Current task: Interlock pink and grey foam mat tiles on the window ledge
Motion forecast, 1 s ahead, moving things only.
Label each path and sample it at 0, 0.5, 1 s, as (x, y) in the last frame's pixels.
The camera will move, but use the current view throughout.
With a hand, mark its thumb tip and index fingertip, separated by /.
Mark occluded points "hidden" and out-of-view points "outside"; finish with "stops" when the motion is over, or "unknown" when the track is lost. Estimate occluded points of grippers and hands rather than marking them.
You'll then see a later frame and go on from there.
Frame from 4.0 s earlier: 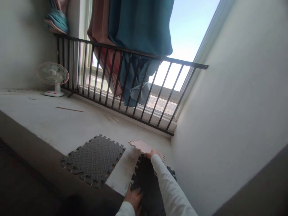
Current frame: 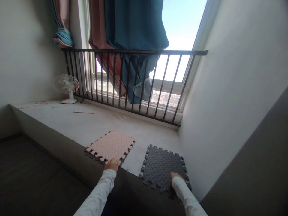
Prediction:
left hand: (118, 163)/(118, 161) (119, 163)/(119, 164) (123, 172)/(126, 163)

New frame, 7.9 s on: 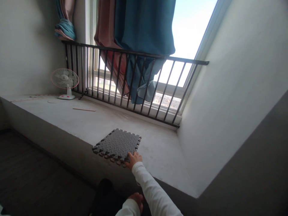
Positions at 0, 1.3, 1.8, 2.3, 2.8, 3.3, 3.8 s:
dark grey foam mat tile: (117, 145) (162, 166) (162, 167) (164, 166) (167, 166) stops
left hand: (143, 204)/(143, 202) (139, 204)/(141, 205) (139, 204)/(141, 205) (139, 204)/(140, 205) (138, 204)/(140, 206) (138, 205)/(140, 206) (139, 200)/(141, 197)
right hand: (125, 164)/(129, 155) (156, 190)/(157, 173) (152, 186)/(152, 170) unknown

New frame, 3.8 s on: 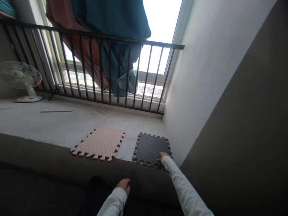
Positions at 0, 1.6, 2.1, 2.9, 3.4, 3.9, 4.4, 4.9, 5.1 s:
pink foam mat tile: (100, 143) (101, 142) (89, 139) (96, 138) (129, 143) (128, 143) (122, 142) (120, 142) (120, 142)
left hand: (127, 186)/(130, 183) (111, 157)/(109, 151) (95, 154)/(95, 149) (109, 142)/(109, 141) (141, 159)/(141, 157) (143, 160)/(144, 156) (138, 157)/(139, 152) (135, 157)/(137, 153) (134, 157)/(135, 154)

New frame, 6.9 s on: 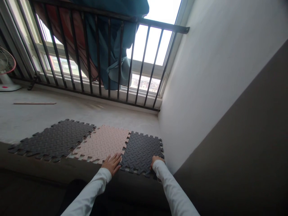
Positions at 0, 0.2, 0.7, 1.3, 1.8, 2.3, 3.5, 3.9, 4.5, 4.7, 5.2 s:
grey foam mat tile: (56, 140) (56, 140) (56, 140) (56, 140) (56, 140) (56, 140) (58, 139) (74, 135) (132, 130) stops
left hand: (120, 165)/(123, 158) (122, 163)/(124, 156) (124, 151)/(123, 146) (126, 147)/(125, 144) (129, 143)/(128, 141) (131, 140)/(130, 137) (62, 153)/(62, 153) (94, 137)/(92, 136) (119, 155)/(115, 145) (118, 157)/(115, 147) (118, 158)/(115, 148)

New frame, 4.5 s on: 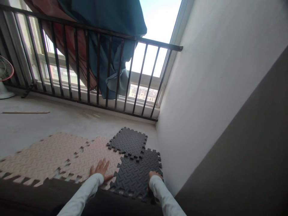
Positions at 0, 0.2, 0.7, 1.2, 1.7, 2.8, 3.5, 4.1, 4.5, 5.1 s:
grey foam mat tile: (128, 142) (128, 142) (128, 140) (136, 139) (142, 136) stops

